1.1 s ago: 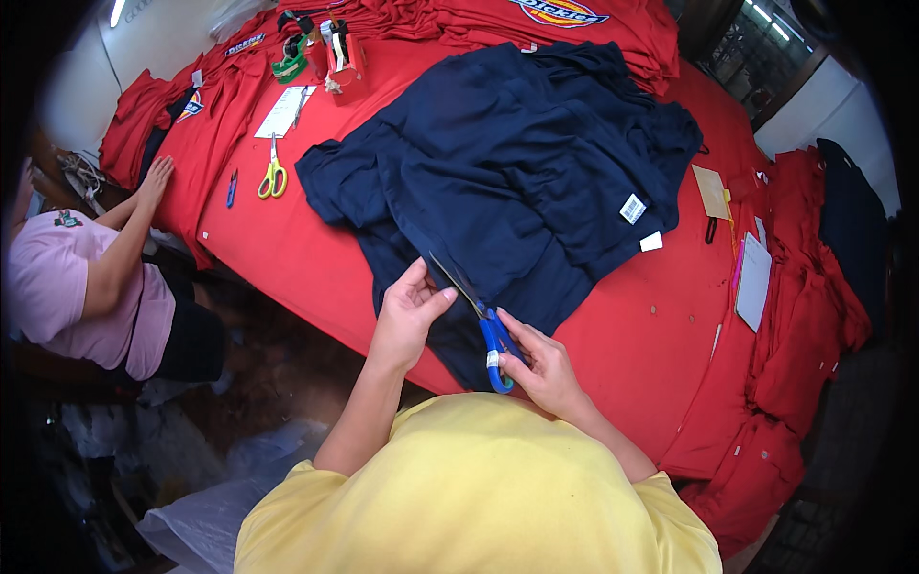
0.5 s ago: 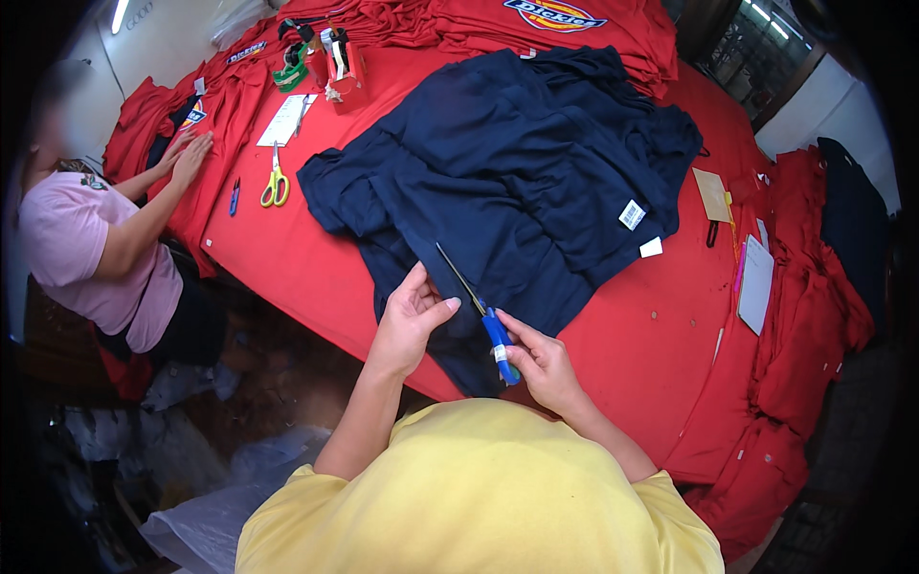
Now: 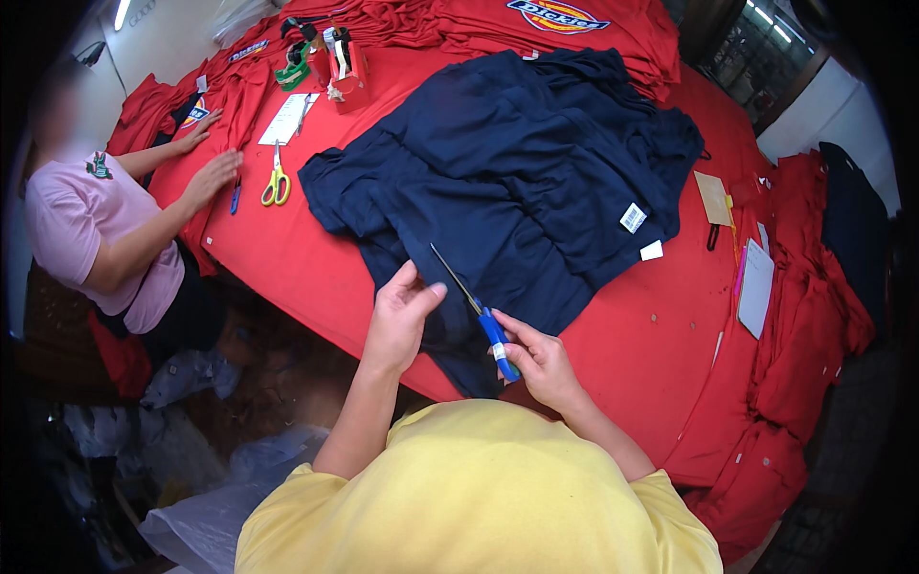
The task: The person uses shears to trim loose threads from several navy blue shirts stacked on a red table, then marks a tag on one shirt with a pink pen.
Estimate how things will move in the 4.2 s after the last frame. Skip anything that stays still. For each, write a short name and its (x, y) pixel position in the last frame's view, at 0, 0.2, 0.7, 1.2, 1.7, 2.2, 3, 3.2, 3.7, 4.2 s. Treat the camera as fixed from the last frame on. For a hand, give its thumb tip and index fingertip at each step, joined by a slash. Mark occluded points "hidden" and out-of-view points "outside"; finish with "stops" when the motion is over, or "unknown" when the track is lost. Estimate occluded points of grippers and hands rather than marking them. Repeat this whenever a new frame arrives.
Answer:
blue-handled shears: (487, 320) (481, 321) (526, 294) (546, 315) (552, 273) (445, 252) (435, 240) (434, 239) (427, 232) (425, 228)
left hand: (441, 286)/(443, 257) (440, 286)/(441, 255) (488, 318)/(490, 303) (443, 279)/(444, 271) (372, 228)/(384, 223) (385, 219)/(388, 206) (395, 224)/(391, 199) (387, 214)/(385, 196) stops
right hand: (498, 353)/(495, 315) (497, 352)/(492, 312) (511, 330)/(526, 287) (552, 347)/(550, 312) (556, 310)/(558, 267) (461, 286)/(460, 243) (454, 262)/(446, 230) (453, 263)/(445, 239) (445, 259)/(437, 227) (441, 250)/(434, 218)

